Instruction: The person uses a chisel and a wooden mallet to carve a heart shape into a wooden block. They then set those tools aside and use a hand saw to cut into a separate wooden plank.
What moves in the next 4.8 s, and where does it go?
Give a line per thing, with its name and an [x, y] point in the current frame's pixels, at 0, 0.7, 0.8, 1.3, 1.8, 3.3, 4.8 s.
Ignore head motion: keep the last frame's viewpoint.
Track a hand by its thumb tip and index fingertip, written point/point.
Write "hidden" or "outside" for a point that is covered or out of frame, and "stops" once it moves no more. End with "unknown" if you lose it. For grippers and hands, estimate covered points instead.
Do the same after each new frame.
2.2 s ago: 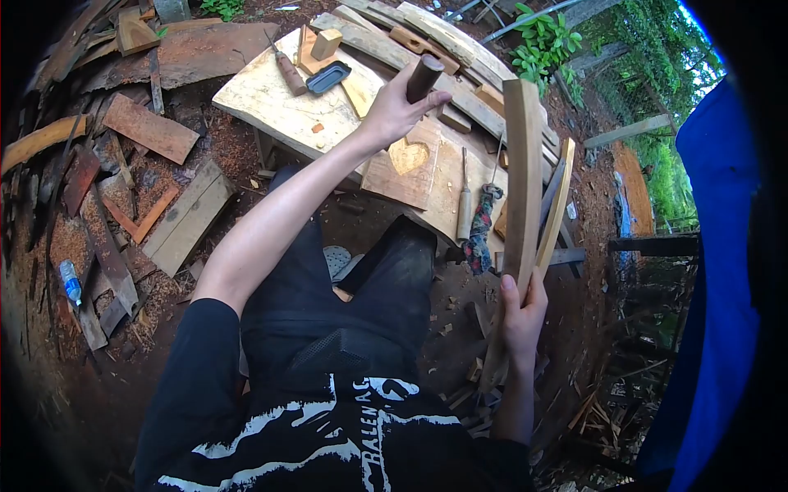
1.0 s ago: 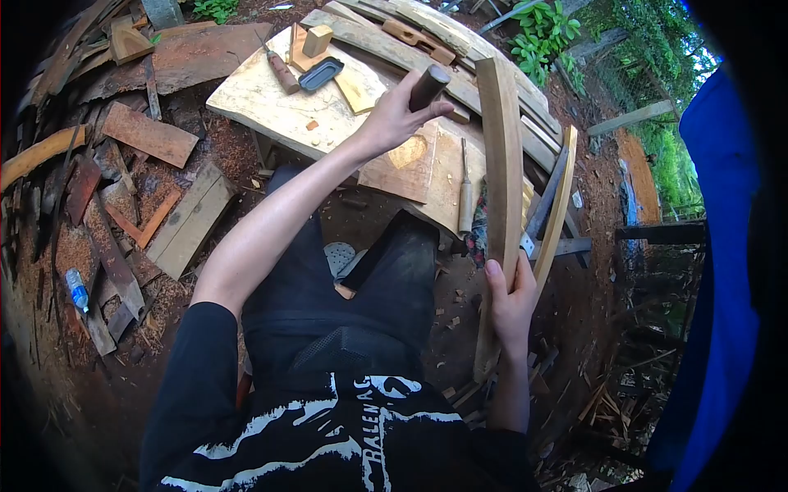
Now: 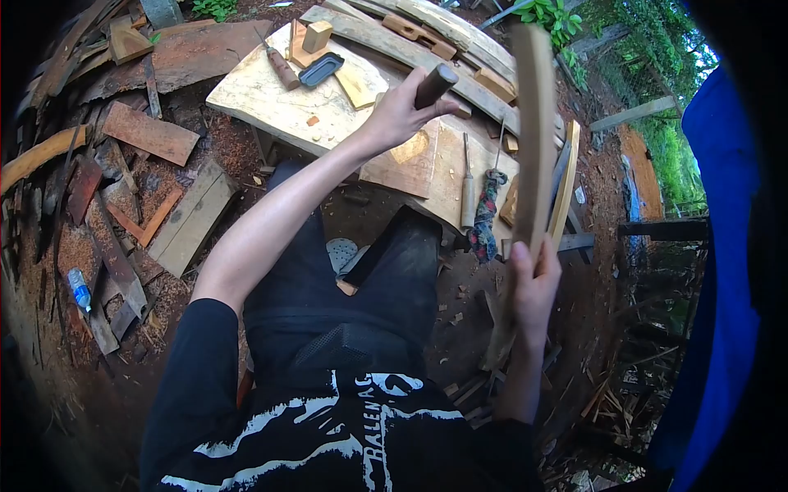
chisel with dark wooden handle: [426, 95] [433, 103] [432, 101] [424, 97] [416, 96] [379, 82] [386, 84]
long wooden stick mallet: [533, 191] [529, 175] [552, 179] [523, 185] [531, 166] [499, 226] [542, 140]
left hand: [457, 106]/[436, 89] [457, 120]/[438, 99] [453, 118]/[438, 93] [438, 111]/[424, 91] [434, 107]/[418, 86] [410, 71]/[376, 66] [418, 82]/[383, 71]
right hand: [516, 243]/[517, 233] [521, 227]/[527, 225] [525, 230]/[528, 226] [506, 233]/[512, 223] [518, 219]/[531, 203] [487, 255]/[480, 254] [531, 155]/[529, 149]

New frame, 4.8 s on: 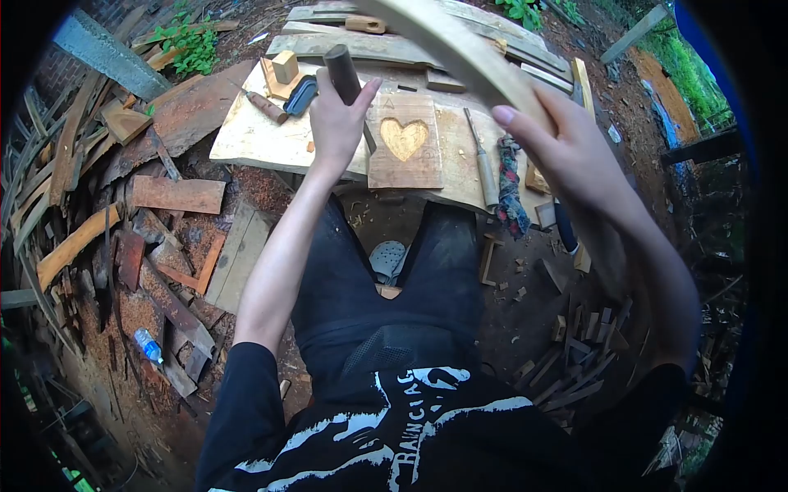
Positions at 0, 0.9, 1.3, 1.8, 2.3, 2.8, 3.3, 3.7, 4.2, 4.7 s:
chisel with dark wooden handle: [351, 93] [323, 150] [322, 165] [324, 161] [341, 118] [343, 115] [334, 113] [353, 120] stops
long wooden stick mallet: [512, 96] [507, 171] [494, 179] [486, 167] [459, 104] [451, 109] [461, 112] [452, 121] stops
left hand: [379, 81]/[344, 82] [338, 148]/[303, 133] [338, 162]/[312, 148] [344, 160]/[319, 145] [362, 117]/[322, 101] [367, 112]/[327, 96] [358, 106]/[323, 99] [382, 122]/[341, 99] stops
right hand: [497, 120]/[507, 110] [503, 210]/[504, 208] [493, 213]/[493, 214] [487, 204]/[489, 195] [473, 145]/[493, 129] [478, 151]/[496, 138] [481, 152]/[498, 136] [473, 167]/[496, 150] [467, 171]/[495, 155] [466, 168]/[492, 154]

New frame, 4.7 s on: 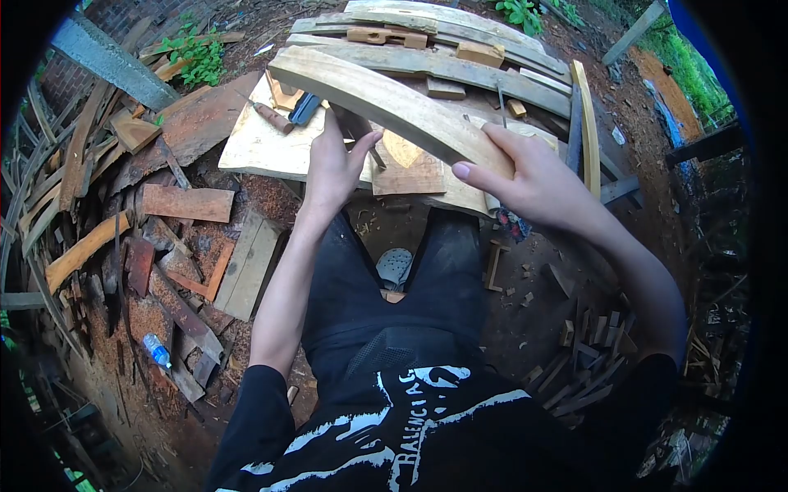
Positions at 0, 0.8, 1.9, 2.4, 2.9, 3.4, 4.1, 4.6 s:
chisel with dark wooden handle: [359, 128] [363, 127] [346, 130] [349, 133] [358, 142] [359, 134] [384, 135] [368, 105]
long wooden stick mallet: [443, 132] [457, 113] [464, 124] [458, 114] [441, 148] [456, 142] [483, 130] [524, 233]
left hand: [378, 130]/[346, 108] [382, 136]/[354, 122] [370, 129]/[336, 120] [375, 132]/[339, 120] [386, 138]/[352, 124] [384, 139]/[354, 124] [403, 150]/[378, 125] [389, 113]/[365, 94]
right hand: [458, 170]/[486, 157] [467, 171]/[487, 149] [480, 172]/[500, 155] [466, 157]/[484, 135] [464, 195]/[489, 169] [471, 205]/[496, 184] [496, 217]/[511, 192] [512, 259]/[513, 256]

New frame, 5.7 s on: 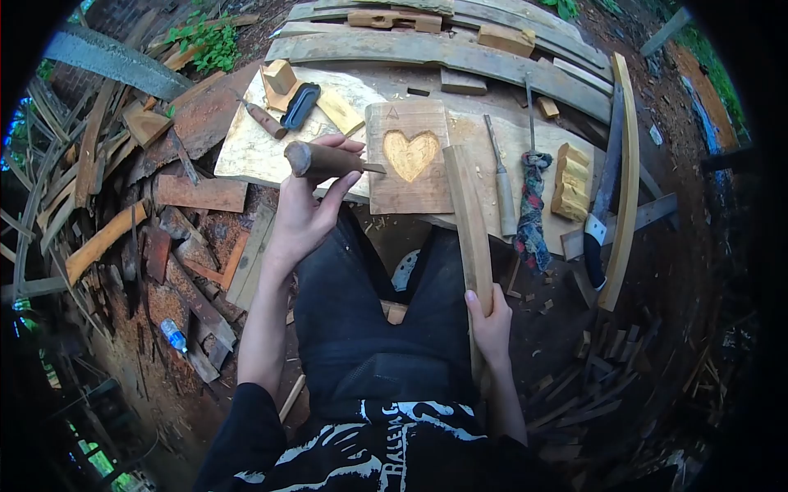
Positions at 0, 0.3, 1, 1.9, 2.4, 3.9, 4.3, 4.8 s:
chisel with dark wooden handle: [335, 162] [337, 169] [347, 179] [350, 182] [357, 181] [342, 160] [351, 151] [362, 157]
long wooden stick mallet: [475, 258] [474, 256] [478, 231] [480, 233] [468, 231] [518, 234] [492, 238] [498, 231]
left hand: [354, 177]/[343, 138] [356, 181]/[346, 144] [367, 191]/[359, 159] [370, 193]/[362, 163] [376, 191]/[369, 164] [371, 168]/[342, 144] [375, 161]/[351, 137] [381, 172]/[367, 138]
right hand: [469, 291]/[477, 291] [469, 290]/[476, 292] [475, 275]/[486, 264] [475, 276]/[485, 268] [466, 276]/[476, 269] [504, 268]/[505, 270] [483, 274]/[488, 269] [490, 271]/[491, 267]

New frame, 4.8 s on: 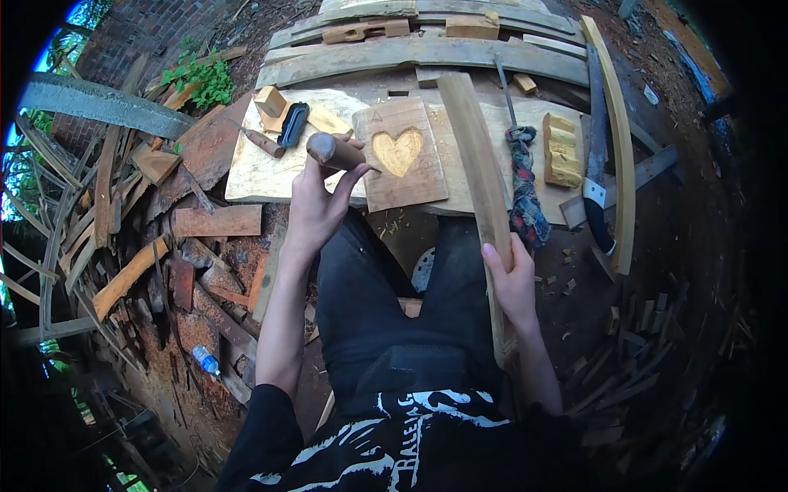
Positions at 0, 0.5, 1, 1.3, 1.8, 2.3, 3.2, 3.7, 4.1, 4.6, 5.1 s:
chisel with dark wooden handle: [343, 156] [352, 153] [361, 159] [367, 157] [368, 151] [370, 148] [365, 146] [363, 147] [365, 142] [360, 135] [341, 136]
long wooden stick mallet: [489, 207] [499, 152] [479, 116] [512, 108] [510, 126] [498, 131] [495, 132] [458, 165] [483, 121] [465, 132] [470, 131]
left hand: [363, 167]/[344, 139] [362, 169]/[351, 138] [367, 172]/[362, 132] [368, 173]/[369, 131] [373, 173]/[369, 130] [379, 171]/[366, 126] [381, 168]/[358, 128] [380, 165]/[356, 126] [380, 165]/[361, 126] [374, 152]/[353, 118] [354, 154]/[337, 123]
right hand: [486, 245]/[488, 243] [495, 212]/[505, 188] [484, 240]/[511, 180] [515, 239]/[533, 189] [511, 246]/[526, 210] [502, 246]/[517, 208] [500, 244]/[516, 205] [487, 250]/[507, 226] [503, 241]/[525, 212] [491, 221]/[520, 192] [494, 232]/[517, 207]

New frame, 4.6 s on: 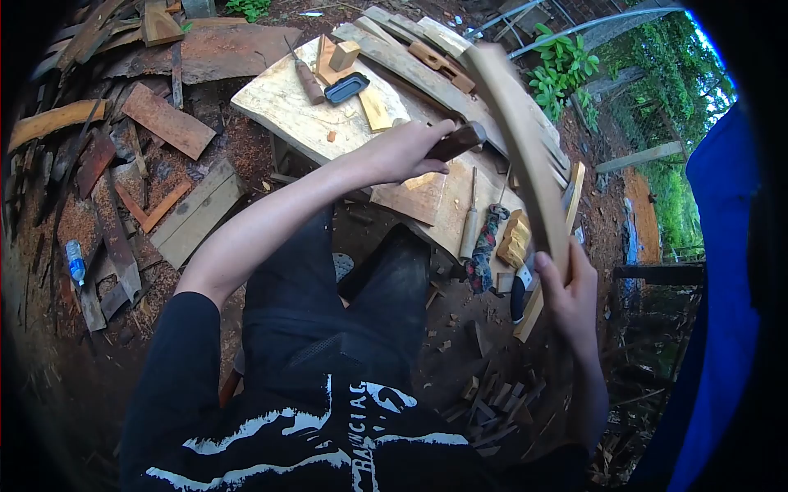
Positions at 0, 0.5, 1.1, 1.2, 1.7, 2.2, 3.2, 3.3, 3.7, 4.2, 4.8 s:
chisel with dark wooden handle: [445, 148] [441, 139] [443, 148] [443, 148] [439, 152] [435, 154] [429, 150] [430, 152] [431, 154] [430, 154] [435, 165]
long wooden stick mallet: [545, 203] [543, 204] [538, 205] [537, 204] [509, 218] [541, 210] [517, 210] [516, 211] [513, 213] [510, 211] [533, 199]
left hand: [447, 166]/[447, 133] [443, 159]/[444, 129] [435, 167]/[441, 138] [434, 167]/[442, 137] [434, 169]/[445, 143] [430, 172]/[446, 146] [426, 168]/[440, 142] [426, 171]/[439, 145] [429, 174]/[437, 146] [425, 173]/[435, 143] [433, 182]/[447, 152]
right hand: [540, 254]/[546, 247] [532, 260]/[536, 255] [528, 259]/[531, 254] [528, 259]/[530, 254] [508, 266]/[519, 257] [520, 270]/[534, 259] [504, 264]/[515, 259] [503, 264]/[515, 259] [501, 264]/[510, 259] [498, 266]/[508, 261] [517, 262]/[530, 247]

